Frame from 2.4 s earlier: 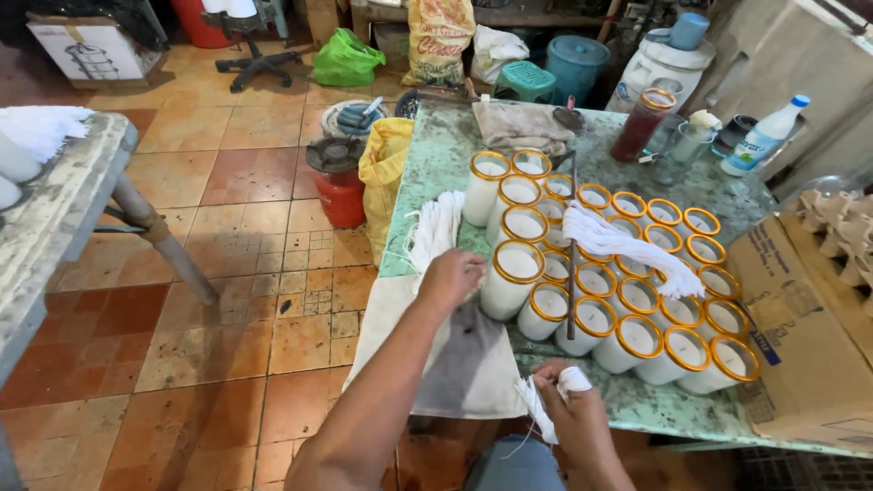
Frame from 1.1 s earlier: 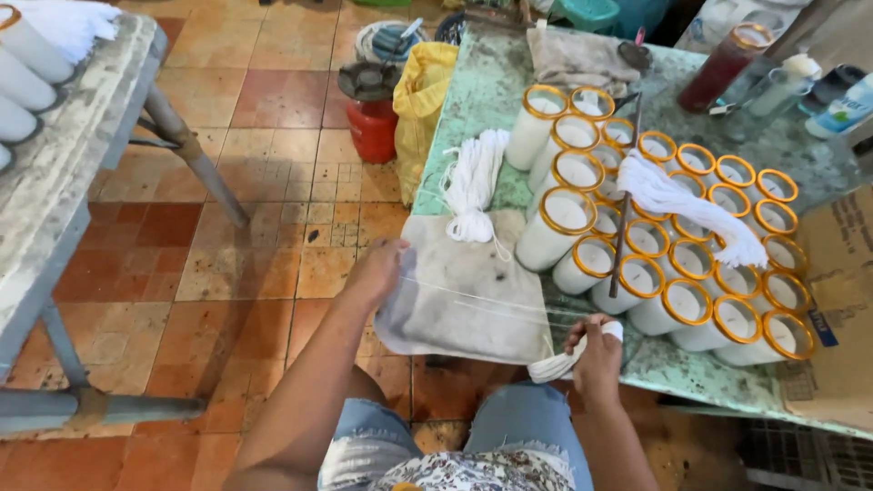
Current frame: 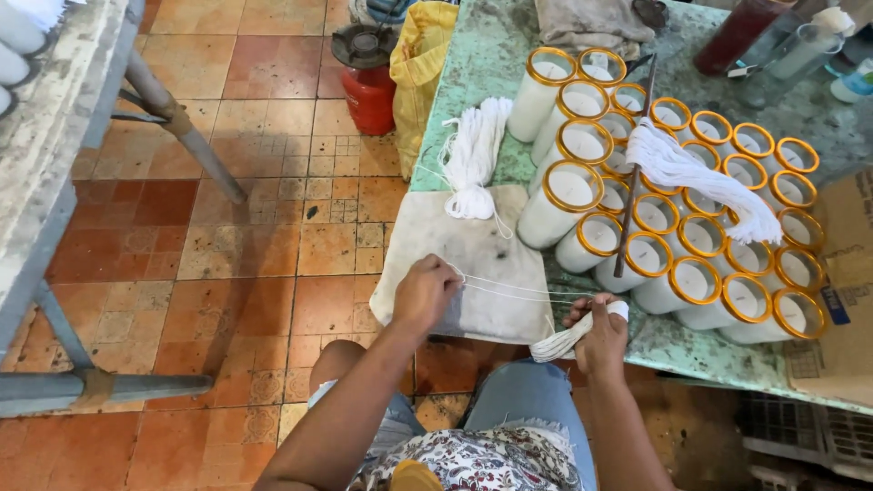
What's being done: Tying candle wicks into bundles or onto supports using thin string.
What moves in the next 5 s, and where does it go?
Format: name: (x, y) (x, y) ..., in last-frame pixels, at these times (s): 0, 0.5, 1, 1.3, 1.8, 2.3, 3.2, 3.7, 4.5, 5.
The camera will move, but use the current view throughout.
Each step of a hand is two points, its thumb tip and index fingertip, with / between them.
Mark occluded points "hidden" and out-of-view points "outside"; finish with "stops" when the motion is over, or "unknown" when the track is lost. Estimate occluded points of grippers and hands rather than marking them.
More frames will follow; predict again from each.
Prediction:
bunch of folded white wicks: (576, 333) (589, 350) (618, 301) (531, 296) (538, 301) (482, 336) (514, 298) (522, 306) (496, 332) (645, 298)
single white wick string: (511, 289) (507, 292) (497, 255) (465, 310) (485, 290) (492, 313) (488, 290) (481, 284) (465, 308) hidden
left hand: (457, 286)/(457, 285) (438, 266)/(439, 268) (392, 257)/(392, 256) (460, 276)/(477, 268) (490, 292)/(483, 290) (492, 318)/(493, 316) (487, 293)/(484, 295) (482, 286)/(475, 293) (489, 304)/(485, 303) (456, 279)/(457, 275)
right hand: (599, 295)/(599, 297) (595, 331)/(599, 327) (621, 263)/(665, 239) (478, 296)/(496, 250) (491, 294)/(515, 251) (474, 294)/(460, 286) (488, 289)/(492, 285) (491, 288)/(491, 292) (467, 349)/(459, 321) (631, 262)/(694, 235)

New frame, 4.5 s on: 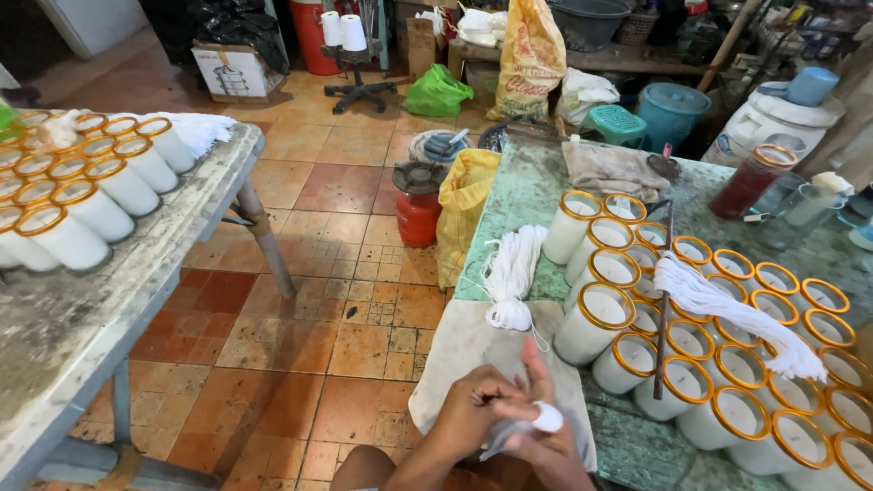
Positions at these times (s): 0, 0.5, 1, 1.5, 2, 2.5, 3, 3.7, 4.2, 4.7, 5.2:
bunch of folded white wicks: (532, 424) (676, 409) (590, 405) (593, 411) (588, 413) (584, 408) (587, 408) (601, 409) (593, 406) (594, 406) (584, 414)
single white wick string: hidden hidden hidden (529, 330) (471, 268) (337, 79) (543, 174) (532, 290) (482, 340) (492, 357) (527, 370)
left hand: (524, 403)/(520, 400) (493, 376)/(494, 372) (483, 361)/(493, 358) (540, 348)/(537, 347) (467, 234)/(470, 242) (326, 75)/(330, 79) (544, 163)/(548, 167) (541, 294)/(540, 301) (545, 375)/(535, 382) (544, 388)/(530, 393) (465, 342)/(459, 357)
right hand: (504, 439)/(498, 409) (658, 372)/(715, 351) (529, 374)/(539, 350) (543, 379)/(557, 353) (538, 379)/(548, 355) (533, 378)/(542, 357) (533, 376)/(544, 355) (564, 379)/(561, 375) (532, 389)/(541, 365) (549, 377)/(549, 381) (610, 378)/(603, 381)

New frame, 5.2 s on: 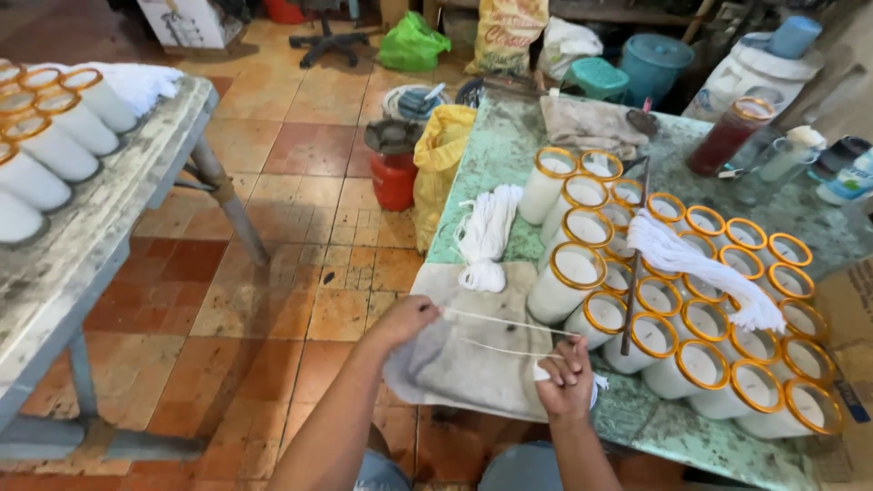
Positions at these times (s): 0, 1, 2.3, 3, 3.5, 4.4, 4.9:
bunch of folded white wicks: (557, 374) (552, 372) (562, 371) (547, 368) (544, 374) (542, 359) (524, 369)
single white wick string: (502, 334) (502, 338) (489, 334) (481, 341) (496, 353) (505, 344) (512, 343)
left hand: (439, 309)/(433, 323) (462, 346)/(463, 341) (438, 312)/(432, 309) (500, 338)/(511, 327) (498, 354)/(498, 354) (506, 342)/(503, 339) (506, 345)/(508, 339)
right hand: (583, 339)/(576, 342) (590, 347)/(588, 344) (563, 353)/(562, 352) (500, 344)/(508, 345) (499, 348)/(491, 357) (507, 344)/(512, 339) (546, 339)/(532, 344)

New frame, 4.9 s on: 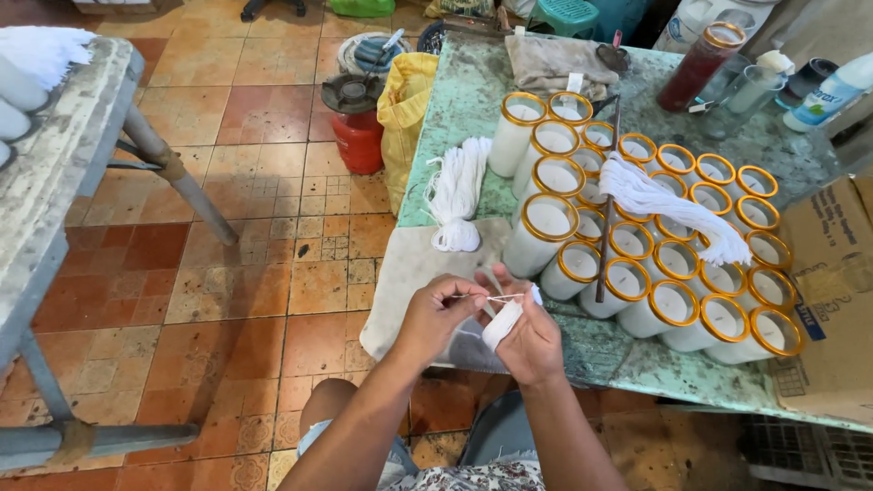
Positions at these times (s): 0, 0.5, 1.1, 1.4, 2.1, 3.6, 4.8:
bunch of folded white wicks: (505, 322) (595, 314) (527, 328) (527, 327) (528, 327) (525, 315) (530, 348)
single white wick string: hidden hidden hidden (433, 239) (310, 227) (459, 293) (483, 308)
left hand: (485, 300)/(487, 294) (447, 291)/(448, 287) (436, 252)/(434, 246) (432, 248)/(432, 250) (242, 190)/(243, 192) (476, 290)/(476, 291) (433, 290)/(433, 289)
right hand: (526, 290)/(511, 296) (624, 282)/(635, 251) (473, 292)/(505, 257) (473, 294)/(503, 258) (476, 294)/(493, 266) (489, 291)/(490, 295) (563, 320)/(558, 320)

